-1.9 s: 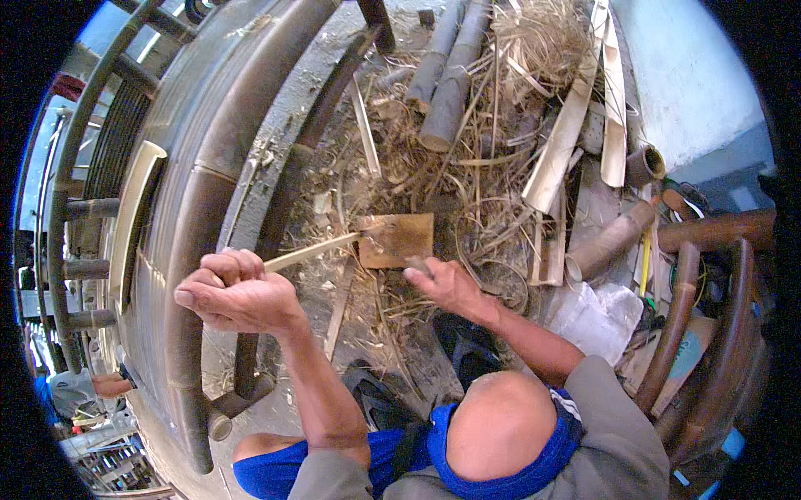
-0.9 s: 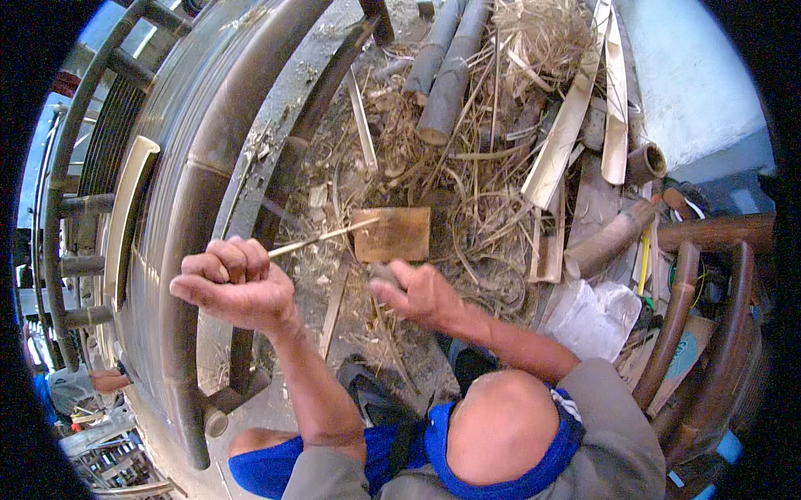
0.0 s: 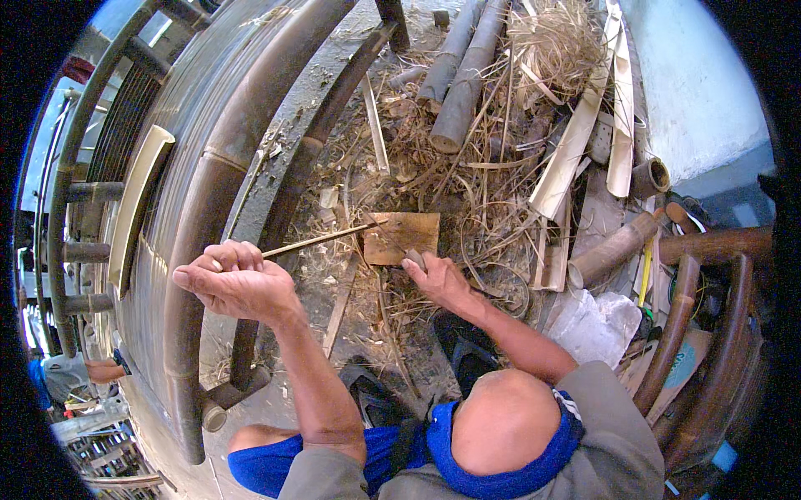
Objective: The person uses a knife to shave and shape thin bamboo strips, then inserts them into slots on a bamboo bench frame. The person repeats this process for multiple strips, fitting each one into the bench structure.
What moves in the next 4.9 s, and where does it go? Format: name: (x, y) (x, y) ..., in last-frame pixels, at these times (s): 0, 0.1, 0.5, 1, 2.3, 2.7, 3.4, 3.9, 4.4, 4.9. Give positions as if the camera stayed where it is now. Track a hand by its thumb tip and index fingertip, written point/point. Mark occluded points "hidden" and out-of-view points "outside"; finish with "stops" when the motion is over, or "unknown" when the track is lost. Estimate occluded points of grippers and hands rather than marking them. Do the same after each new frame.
thin bamboo strip: (298, 245) (299, 245) (282, 258) (338, 304) (351, 268) (355, 217) (353, 276) stops
long dark-bladed knife: (403, 245) (399, 248) (411, 228) (435, 235) (453, 236) (450, 221) (452, 232) (442, 216) (434, 211) (433, 219)
left hand: (168, 272)/(220, 278) (170, 270)/(220, 277) (251, 255)/(273, 256) (339, 282)/(357, 290) (368, 251)/(366, 247) (362, 219)/(356, 213) (378, 249)/(369, 256) (383, 251)/(372, 254) stops
right hand: (402, 270)/(408, 264) (406, 268)/(418, 264) (426, 260)/(436, 276) (446, 273)/(452, 282) (463, 278)/(470, 274) (462, 270)/(469, 269) (464, 275)/(472, 271) (455, 258)/(466, 253) (444, 251)/(459, 248) (446, 257)/(462, 259)

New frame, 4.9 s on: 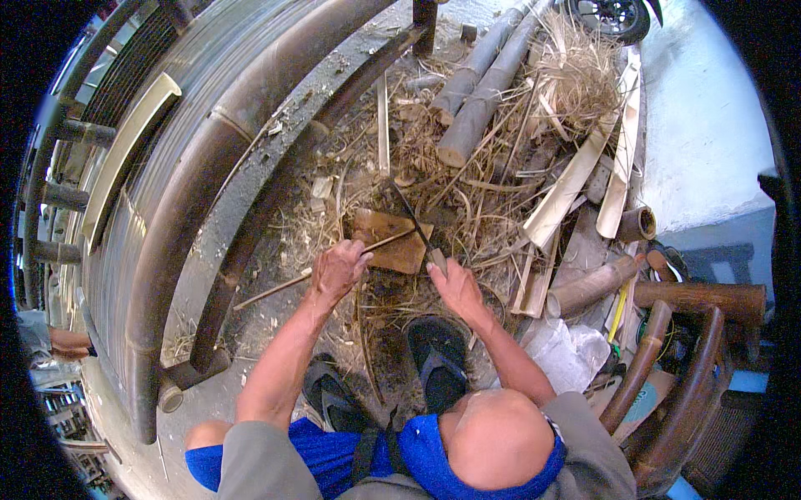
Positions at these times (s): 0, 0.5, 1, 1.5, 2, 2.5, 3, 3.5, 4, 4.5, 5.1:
thin bamboo strip: (330, 267) (328, 275) (331, 277) (370, 225) (326, 97) (98, 120) (128, 71) (116, 61) (119, 48) (120, 59) (128, 60)
long dark-bladed knife: (418, 227) (422, 181) (438, 182) (429, 250) (433, 228) (433, 228) (433, 228) hidden hidden hidden hidden
left hand: (369, 253)/(357, 251) (368, 256)/(358, 257) (370, 257)/(360, 259) (376, 228)/(369, 226) (297, 100)/(236, 61) (95, 143)/(97, 142) (121, 87)/(123, 96) (104, 84)/(106, 87) (109, 60)/(109, 65) (117, 65)/(111, 69) (119, 85)/(111, 91)
right hand: (430, 267)/(445, 271) (438, 261)/(445, 258) (434, 266)/(442, 252) (430, 271)/(438, 256) (394, 182)/(400, 193) (228, 57)/(244, 25) (237, 77)/(256, 43) (237, 80)/(258, 45) (241, 81)/(262, 46) stops

